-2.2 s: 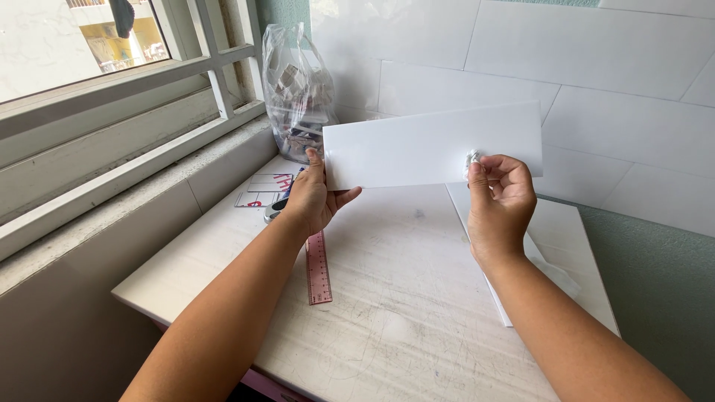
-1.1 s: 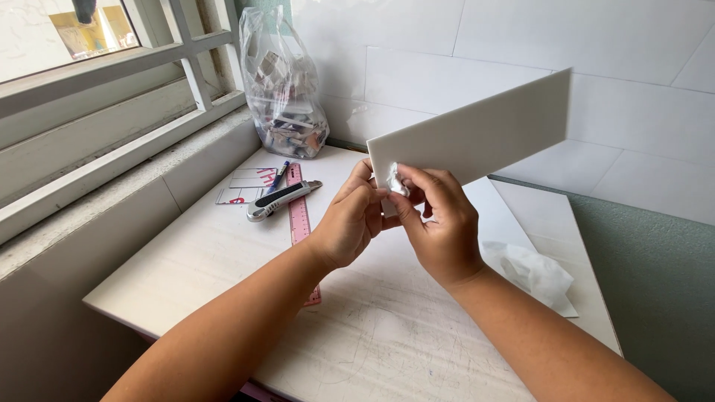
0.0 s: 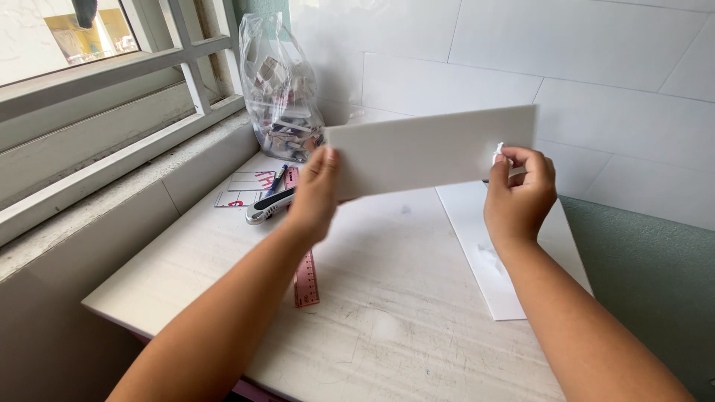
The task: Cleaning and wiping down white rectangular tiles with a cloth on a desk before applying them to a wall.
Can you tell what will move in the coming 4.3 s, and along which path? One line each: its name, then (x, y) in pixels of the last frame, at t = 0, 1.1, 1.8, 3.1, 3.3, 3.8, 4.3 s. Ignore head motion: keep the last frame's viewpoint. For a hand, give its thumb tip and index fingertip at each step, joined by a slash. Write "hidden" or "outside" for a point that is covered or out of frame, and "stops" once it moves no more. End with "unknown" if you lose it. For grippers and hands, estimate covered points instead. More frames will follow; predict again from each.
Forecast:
white rectangular tile: (430, 151) (397, 162) outside outside outside outside outside
small crumpled tissue wad: (499, 154) (388, 258) stops
left hand: (333, 149)/(346, 145) (318, 163)/(316, 145) (356, 198)/(363, 189) (359, 201)/(364, 196) stops
right hand: (504, 160)/(505, 155) (494, 158)/(500, 154) outside (505, 32)/outside (510, 5)/outside (522, 21)/outside (521, 54)/outside

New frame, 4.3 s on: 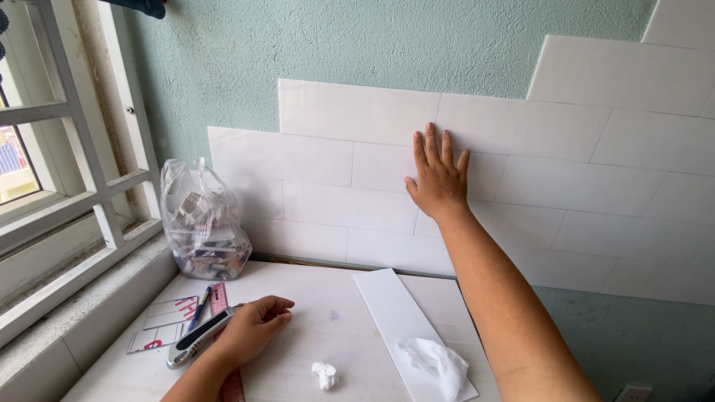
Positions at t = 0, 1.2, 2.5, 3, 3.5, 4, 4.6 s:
right hand: (406, 178)/(418, 134) (409, 169)/(418, 132) (381, 173)/(368, 129) (328, 170)/(331, 132) (313, 169)/(316, 128) (363, 173)/(367, 144) (412, 176)/(413, 145)

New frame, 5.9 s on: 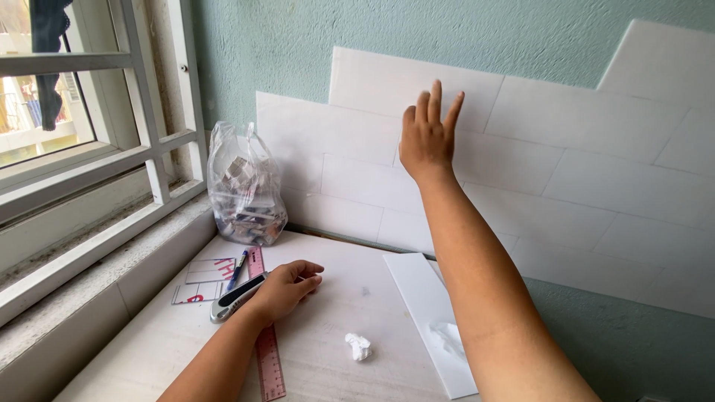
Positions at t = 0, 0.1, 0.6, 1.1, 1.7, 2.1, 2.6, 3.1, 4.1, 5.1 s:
white rectangular tile: (413, 89) (413, 89) (412, 90) (416, 92) (415, 90) (413, 90) (415, 92) (385, 110) (380, 277) (382, 265)
left hand: (319, 279)/(324, 275) (319, 278)/(323, 275) (319, 278)/(324, 274) (322, 281)/(324, 277) (322, 280)/(325, 276) (318, 279)/(323, 274) (317, 281)/(322, 274) (319, 279)/(324, 273) (292, 253)/(293, 244) (315, 277)/(309, 253)
right hand: (413, 129)/(417, 114) (427, 137)/(430, 111) (438, 140)/(427, 121) (361, 115)/(352, 87) (382, 104)/(370, 71) (436, 153)/(426, 123) (457, 115)/(472, 52) (441, 134)/(461, 129) (434, 277)/(425, 263) (441, 256)/(449, 255)

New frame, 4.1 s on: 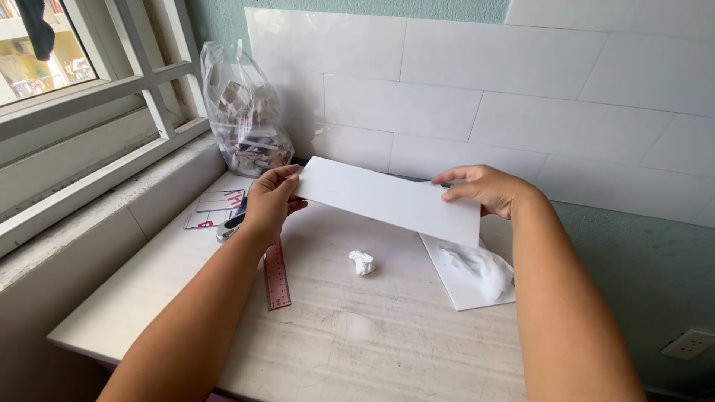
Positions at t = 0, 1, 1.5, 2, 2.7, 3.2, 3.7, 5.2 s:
white rectangular tile: (387, 200) (391, 189) (386, 171) (379, 176) (334, 147) (329, 146) (353, 144) (439, 203)
white rectangular tile: (460, 257) (460, 257) (460, 257) (460, 257) (445, 237) (443, 242) (408, 272) (408, 272)
left hand: (295, 178)/(297, 171) (318, 200)/(312, 178) (299, 180)/(292, 162) (301, 189)/(296, 167) (268, 159)/(270, 160) (258, 156)/(263, 157) (273, 154)/(280, 159) (191, 194)/(168, 192)
right hand: (444, 196)/(437, 184) (456, 179)/(466, 180) (462, 183)/(473, 165) (461, 174)/(469, 167) (416, 218)/(462, 193) (428, 232)/(446, 207) (429, 140)/(465, 145) (518, 197)/(514, 197)

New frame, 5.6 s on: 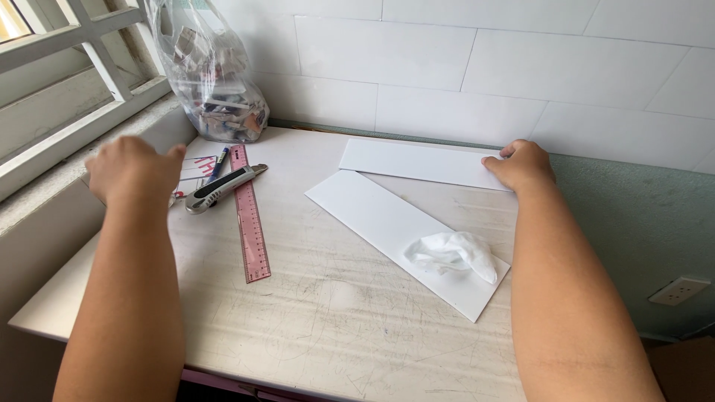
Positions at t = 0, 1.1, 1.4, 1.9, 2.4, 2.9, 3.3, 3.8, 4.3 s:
white wiping cloth: (451, 255) (451, 255) (451, 255) (421, 270) (419, 272) (331, 200) (324, 205) (393, 292) (327, 243)
left hand: (183, 145)/(141, 162) (349, 204)/(341, 175) (353, 234)/(345, 187) (349, 245)/(342, 186) (345, 221)/(340, 189) (344, 202)/(343, 177) (343, 200)/(350, 176) stops
right hand: (484, 160)/(501, 159) (452, 130)/(485, 122) (381, 184)/(397, 180) (378, 238)/(404, 260) (416, 278)/(417, 272) (359, 233)/(355, 233) (350, 233)/(342, 214) (443, 376)/(410, 300) (345, 289)/(348, 232)

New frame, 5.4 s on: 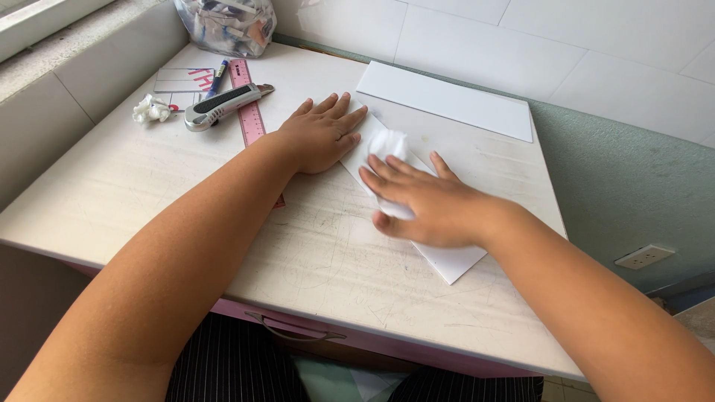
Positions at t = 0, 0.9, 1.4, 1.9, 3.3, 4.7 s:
white wiping cloth: (389, 155) (440, 193) (395, 134) (452, 196) (404, 173) (394, 160)
right hand: (370, 218)/(361, 169) (428, 286)/(418, 206) (361, 199)/(370, 148) (432, 303)/(425, 218) (397, 163)/(395, 165) (389, 150)/(386, 150)

